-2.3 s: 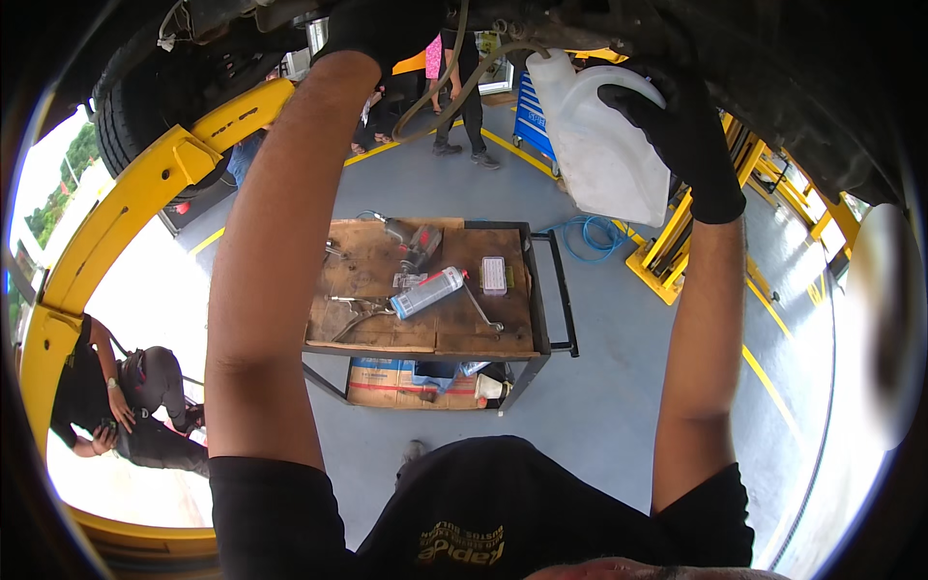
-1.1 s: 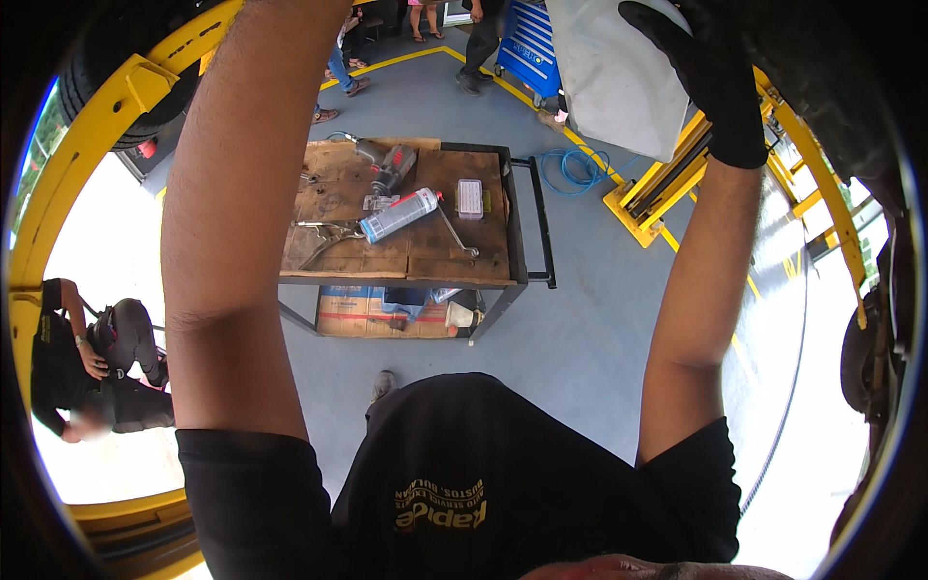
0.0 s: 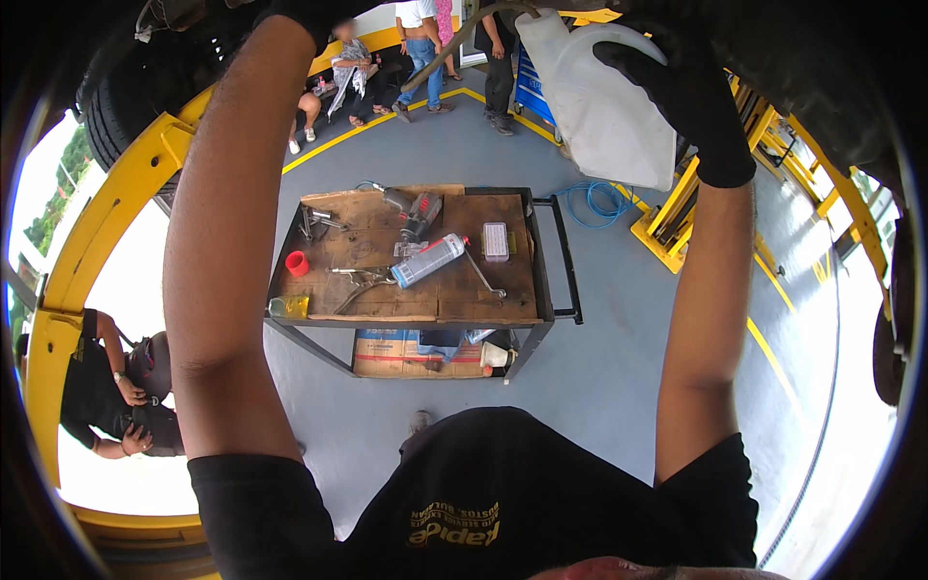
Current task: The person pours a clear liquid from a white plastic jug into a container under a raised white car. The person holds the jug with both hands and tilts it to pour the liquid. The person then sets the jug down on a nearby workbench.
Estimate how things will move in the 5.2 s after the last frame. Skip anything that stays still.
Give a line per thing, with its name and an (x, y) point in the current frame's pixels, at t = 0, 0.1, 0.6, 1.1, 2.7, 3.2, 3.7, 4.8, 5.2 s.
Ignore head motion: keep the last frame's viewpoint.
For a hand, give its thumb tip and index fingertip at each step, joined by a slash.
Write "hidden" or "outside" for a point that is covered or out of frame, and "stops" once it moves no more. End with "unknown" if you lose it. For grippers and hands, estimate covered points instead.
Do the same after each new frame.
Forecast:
white plastic jug: (609, 104) (613, 103) (613, 104) (612, 105) (612, 106) (639, 102) (649, 121) (492, 270) (444, 283)
left hand: outside outside outside outside (201, 125)/(186, 108) unknown
right hand: (606, 62)/(632, 32) (612, 58)/(629, 27) (612, 61)/(629, 27) (611, 68)/(624, 35) (638, 56)/(645, 34) (667, 46)/(669, 21) (677, 62)/(690, 50) (491, 216)/(526, 208) (437, 234)/(468, 215)

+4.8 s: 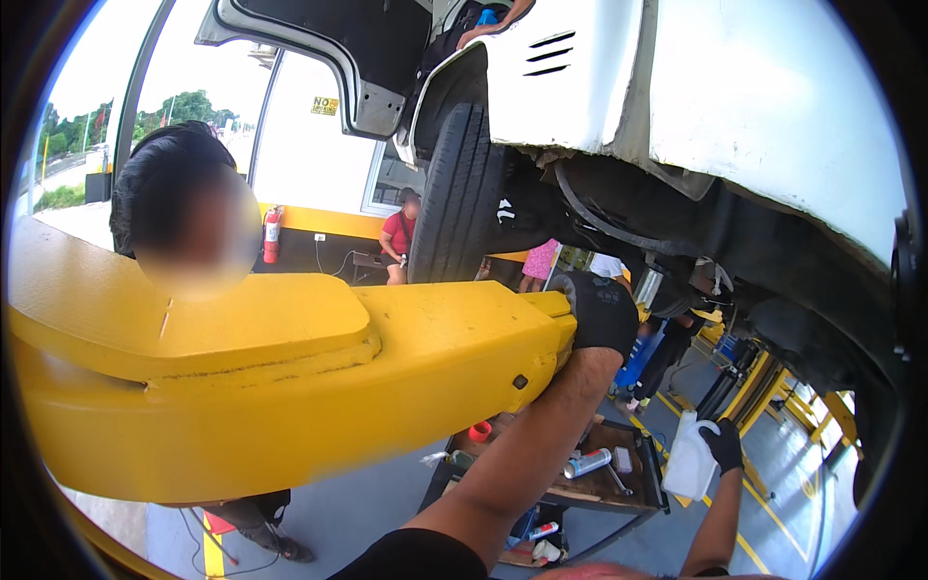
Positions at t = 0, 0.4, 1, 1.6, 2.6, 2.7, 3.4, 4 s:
white plastic jug: (692, 458) (679, 461) (674, 458) (660, 452) (661, 464) (660, 464) (661, 465) (667, 471)
left hand: (613, 311)/(605, 298) (610, 312)/(599, 296) (608, 325)/(598, 295) (601, 321)/(590, 299) (632, 321)/(615, 300) (634, 320)/(617, 298) (628, 310)/(612, 288) (625, 309)/(612, 288)
right hand: (703, 431)/(714, 429) (690, 435)/(701, 429) (685, 429)/(694, 424) (675, 424)/(683, 420) (673, 438)/(683, 435) (673, 438)/(683, 435) (675, 437)/(684, 433) (679, 444)/(689, 440)

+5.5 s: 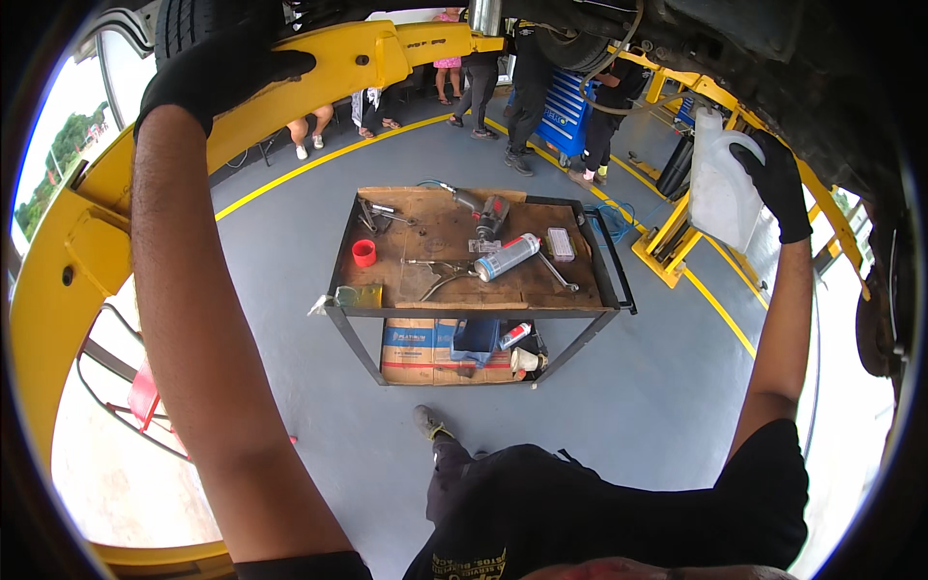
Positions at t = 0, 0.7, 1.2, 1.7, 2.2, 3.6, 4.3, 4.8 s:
white plastic jug: (724, 183) (723, 167) (717, 141) (721, 143) (713, 141) (726, 150) (723, 151) (717, 142)
left hand: (300, 68)/(288, 40) (263, 70)/(243, 56) (263, 69)/(246, 57) (253, 65)/(241, 68) (212, 48)/(220, 57) (241, 50)/(234, 65) (241, 48)/(233, 66) (230, 61)/(239, 59)
right hand: (737, 149)/(742, 136) (736, 140)/(760, 103) (721, 111)/(725, 89) (720, 106)/(730, 91) (712, 106)/(728, 89) (715, 111)/(731, 86) (716, 113)/(726, 92) (711, 105)/(726, 76)

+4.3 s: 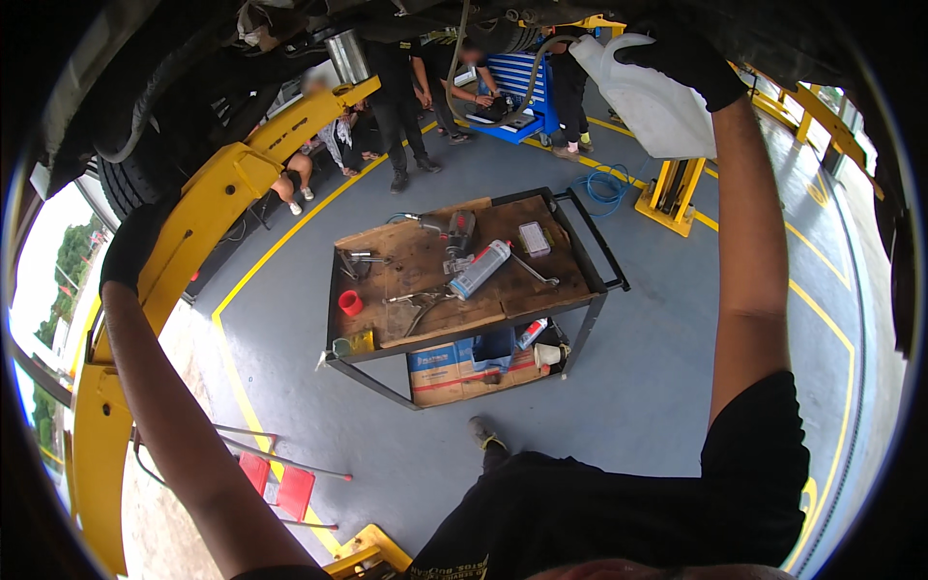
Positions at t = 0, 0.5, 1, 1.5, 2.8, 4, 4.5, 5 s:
white plastic jug: (652, 97) (635, 92) (628, 91) (631, 92) (639, 96) (629, 91) stops
right hand: (627, 57)/(633, 27) (611, 52)/(617, 8) (608, 55)/(611, 8) (609, 51)/(611, 5) (620, 51)/(624, 15) (613, 44)/(617, 18) stops

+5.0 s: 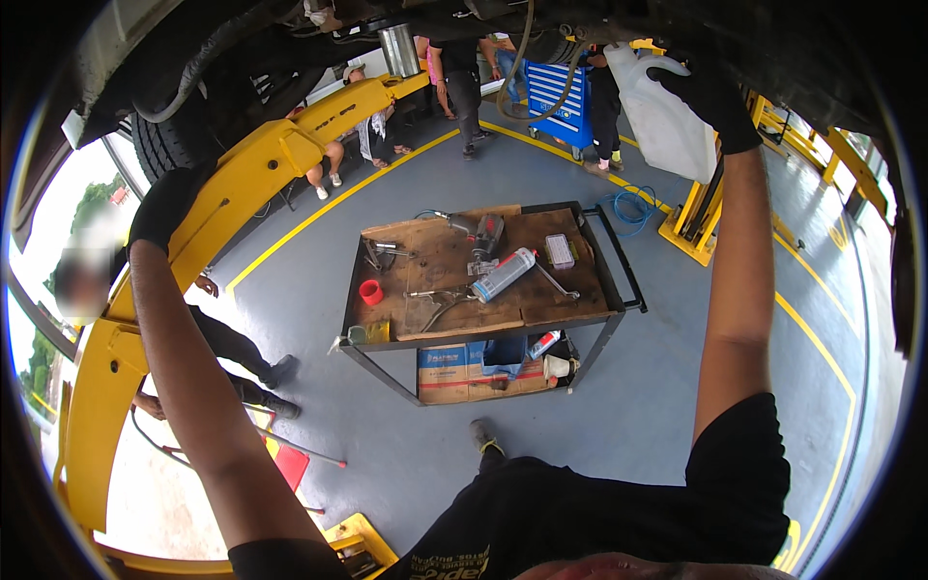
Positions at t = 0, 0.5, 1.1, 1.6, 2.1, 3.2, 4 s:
left hand: (199, 179)/(213, 165) (211, 167)/(210, 171) (204, 167)/(203, 172) (204, 178)/(206, 164) (199, 178)/(201, 165) (175, 156)/(172, 134) (290, 529)/(250, 446)

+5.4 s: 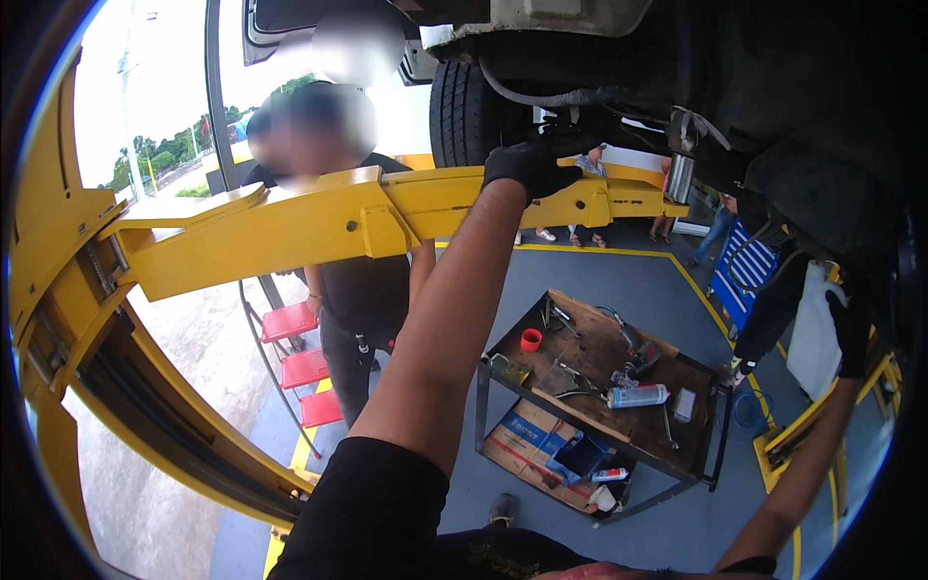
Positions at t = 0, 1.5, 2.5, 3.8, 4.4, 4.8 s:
left hand: (570, 171)/(556, 162) (594, 166)/(574, 165) (649, 207)/(637, 185) (775, 181)/(770, 148) (789, 184)/(775, 146) (793, 194)/(791, 178)

